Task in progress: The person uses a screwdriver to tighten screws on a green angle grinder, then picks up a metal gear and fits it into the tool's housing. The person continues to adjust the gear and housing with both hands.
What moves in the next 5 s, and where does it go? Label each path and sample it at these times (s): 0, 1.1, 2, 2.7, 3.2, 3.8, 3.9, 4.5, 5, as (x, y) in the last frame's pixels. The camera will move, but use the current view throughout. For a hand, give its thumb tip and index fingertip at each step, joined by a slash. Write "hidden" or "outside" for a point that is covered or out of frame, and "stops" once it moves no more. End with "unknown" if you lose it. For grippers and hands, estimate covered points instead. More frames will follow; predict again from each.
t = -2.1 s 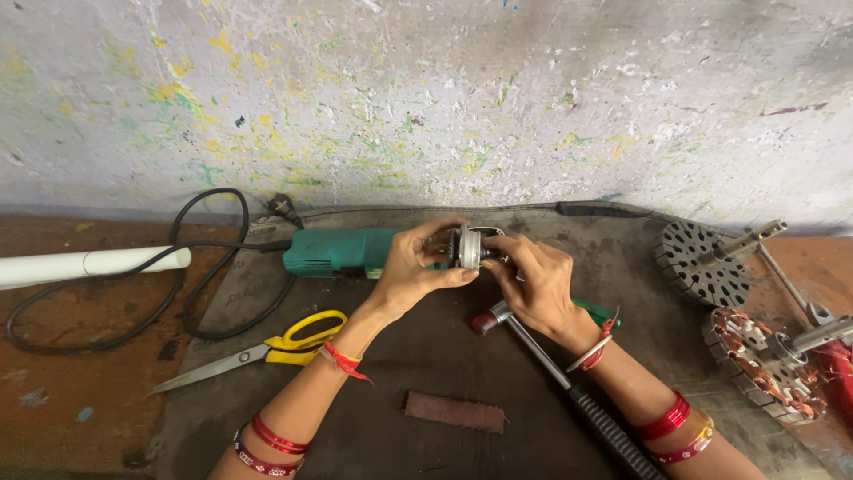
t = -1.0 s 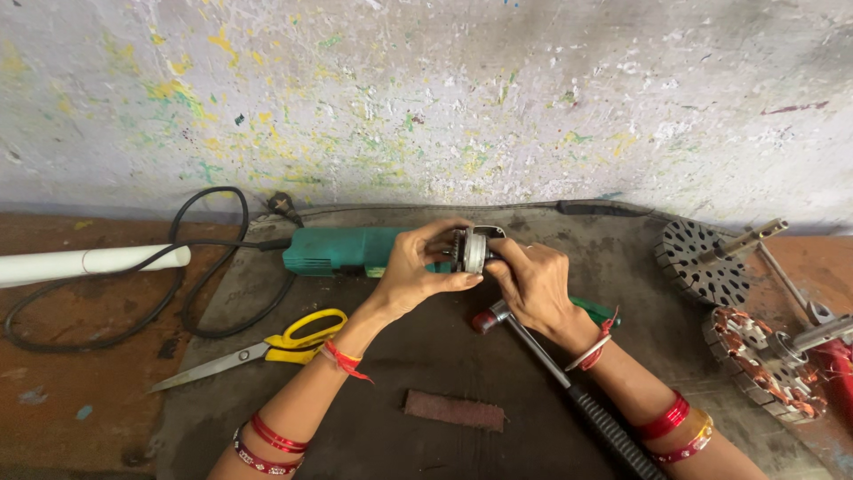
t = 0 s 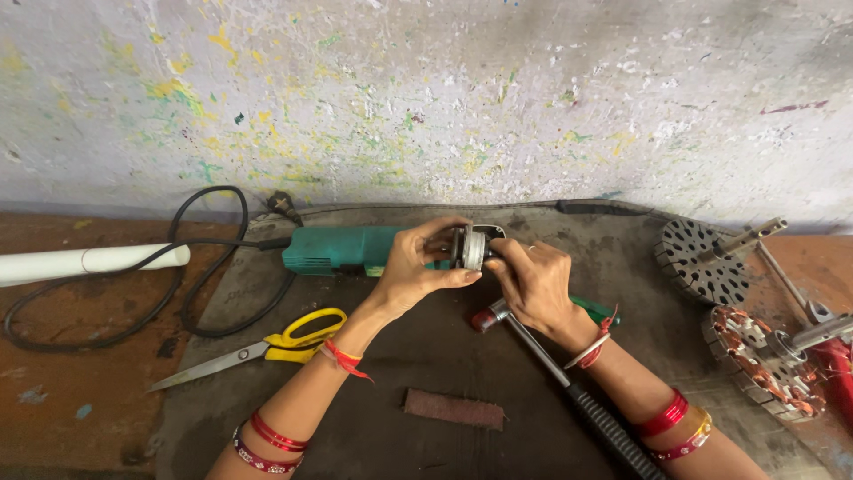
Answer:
metal gear and spindle assembly: (471, 249) (470, 248) (467, 244) (469, 246) (471, 247) (493, 216) (506, 206) (534, 209) (482, 228)
left hand: (471, 281)/(472, 228) (472, 279)/(472, 228) (468, 268)/(468, 223) (471, 274)/(469, 226) (471, 276)/(469, 226) (476, 266)/(451, 192) (477, 267)/(450, 194) (468, 267)/(455, 215) (471, 275)/(450, 217)
right hand: (487, 259)/(494, 245) (490, 259)/(499, 245) (489, 260)/(502, 237) (492, 259)/(501, 245) (468, 279)/(483, 222) (486, 248)/(511, 197) (503, 226)/(519, 189) (562, 193)/(527, 197) (485, 252)/(485, 210)

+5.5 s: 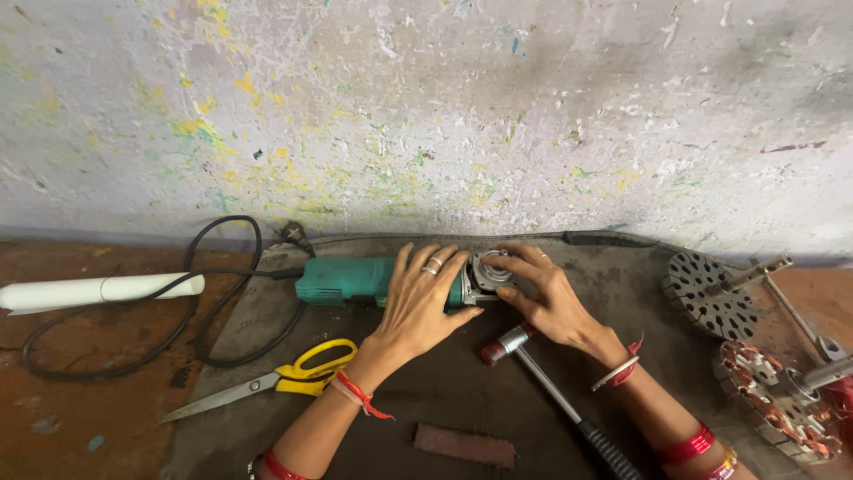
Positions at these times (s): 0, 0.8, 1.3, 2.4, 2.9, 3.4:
right hand: (501, 294)/(486, 258) (500, 297)/(482, 262) (497, 296)/(500, 242) (495, 295)/(495, 249) stops

